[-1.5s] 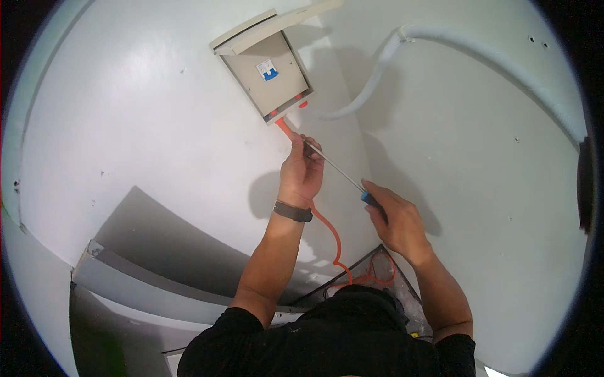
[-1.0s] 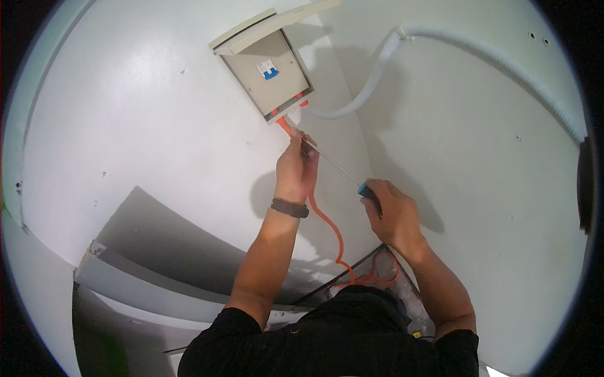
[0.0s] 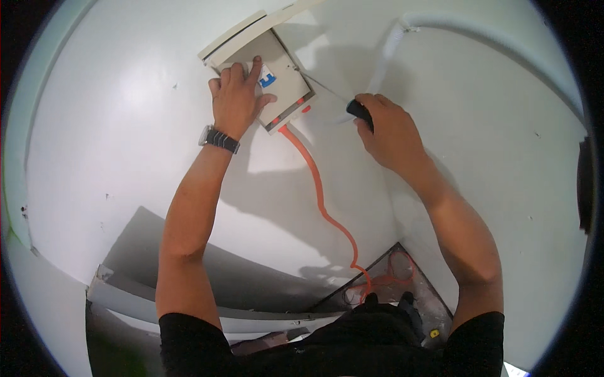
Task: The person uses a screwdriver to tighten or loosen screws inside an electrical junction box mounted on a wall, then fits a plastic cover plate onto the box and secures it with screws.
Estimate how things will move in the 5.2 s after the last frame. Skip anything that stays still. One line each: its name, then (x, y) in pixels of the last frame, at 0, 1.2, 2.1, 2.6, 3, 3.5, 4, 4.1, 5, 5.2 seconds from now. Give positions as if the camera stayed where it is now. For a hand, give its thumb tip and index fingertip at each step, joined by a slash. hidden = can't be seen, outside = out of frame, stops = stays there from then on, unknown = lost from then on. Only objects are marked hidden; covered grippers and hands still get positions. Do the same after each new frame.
blue and black screwdriver: (352, 107) (332, 69) (334, 72) (324, 68) (327, 69) (331, 72) (328, 65) (331, 69) (334, 72) (336, 73)
small metal screw: (296, 69) (284, 68) stops
left hand: (274, 99)/(259, 60) (274, 99)/(261, 59) (276, 100)/(261, 60) (273, 100)/(258, 62) (242, 98)/(241, 88) (321, 223)/(329, 221) (309, 209)/(318, 202) (308, 206)/(317, 197) (289, 157)/(294, 153) (294, 159)/(297, 154)
right hand: (363, 120)/(363, 104) (366, 81)/(360, 71) (348, 75)/(349, 63) (339, 71)/(337, 53) (343, 68)/(339, 52) (350, 78)/(353, 73) (336, 67)/(343, 51) (343, 65)/(350, 54) (352, 90)/(360, 74) (348, 92)/(357, 75)

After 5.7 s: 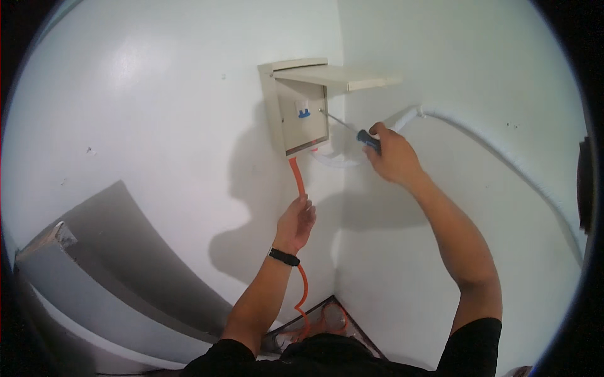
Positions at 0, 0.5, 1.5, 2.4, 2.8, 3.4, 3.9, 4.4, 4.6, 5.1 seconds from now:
blue and black screwdriver: (362, 137) (363, 205) (363, 208) (351, 178) (347, 162) (343, 156) (341, 149) (346, 154) stops
left hand: (302, 199)/(305, 198) (304, 177)/(309, 176) (318, 155)/(320, 156) (301, 128)/(306, 126) (291, 126)/(297, 121) (288, 126)/(294, 121) (306, 133)/(313, 128) (311, 132)/(316, 131) (306, 130)/(315, 128) (312, 133)/(319, 133)
right hand: (369, 147)/(374, 142) (371, 220)/(376, 206) (362, 224)/(372, 209) (358, 201)/(360, 178) (359, 185)/(356, 162) (363, 176)/(352, 159) (354, 171)/(352, 152) (364, 171)/(364, 163) (360, 180)/(361, 152) (367, 177)/(367, 158)

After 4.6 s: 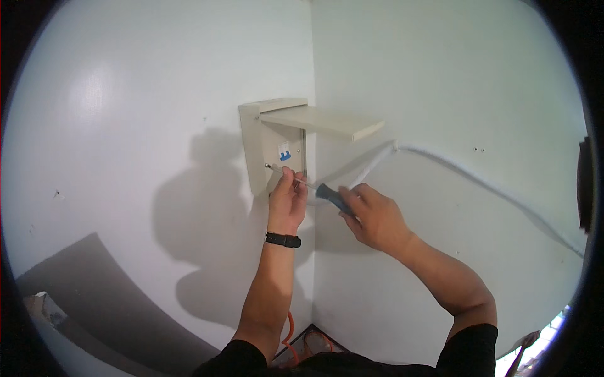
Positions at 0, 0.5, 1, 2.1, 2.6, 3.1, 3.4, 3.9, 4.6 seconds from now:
right hand: (341, 216)/(340, 191) (347, 212)/(344, 195) (343, 217)/(344, 190) (344, 204)/(346, 192) (345, 206)/(347, 189) (341, 208)/(340, 194) (331, 201)/(335, 190) (335, 204)/(330, 197) (344, 198)/(345, 176)

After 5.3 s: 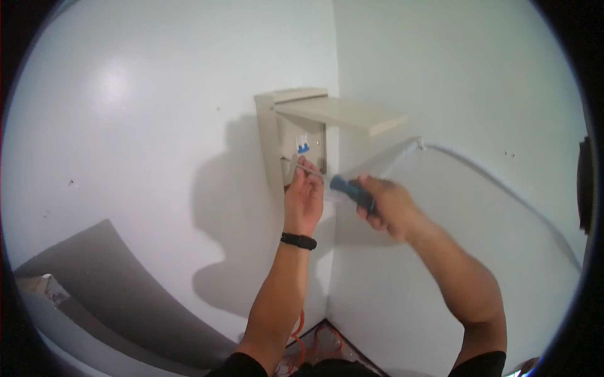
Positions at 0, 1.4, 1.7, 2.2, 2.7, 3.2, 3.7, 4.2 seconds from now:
blue and black screwdriver: (337, 183) (392, 221) (448, 156) (417, 100) (417, 120) (328, 184) (334, 206) (365, 316)
beige hinged breaker box lid: (343, 113) (343, 113) (343, 113) (338, 108) (338, 115) (312, 135) (306, 131) (306, 131)
left hand: (296, 166)/(302, 159) (310, 352)/(311, 353) (287, 341)/(289, 340) (312, 334)/(315, 334) (284, 341)/(288, 341) (281, 345)/(284, 346) (293, 365)/(290, 366) outside
right hand: (353, 196)/(357, 177) (401, 243)/(401, 219) (415, 168)/(418, 142) (395, 104)/(396, 109) (393, 124)/(400, 124) (310, 188)/(318, 190) (320, 217)/(325, 216) (367, 322)/(370, 318)

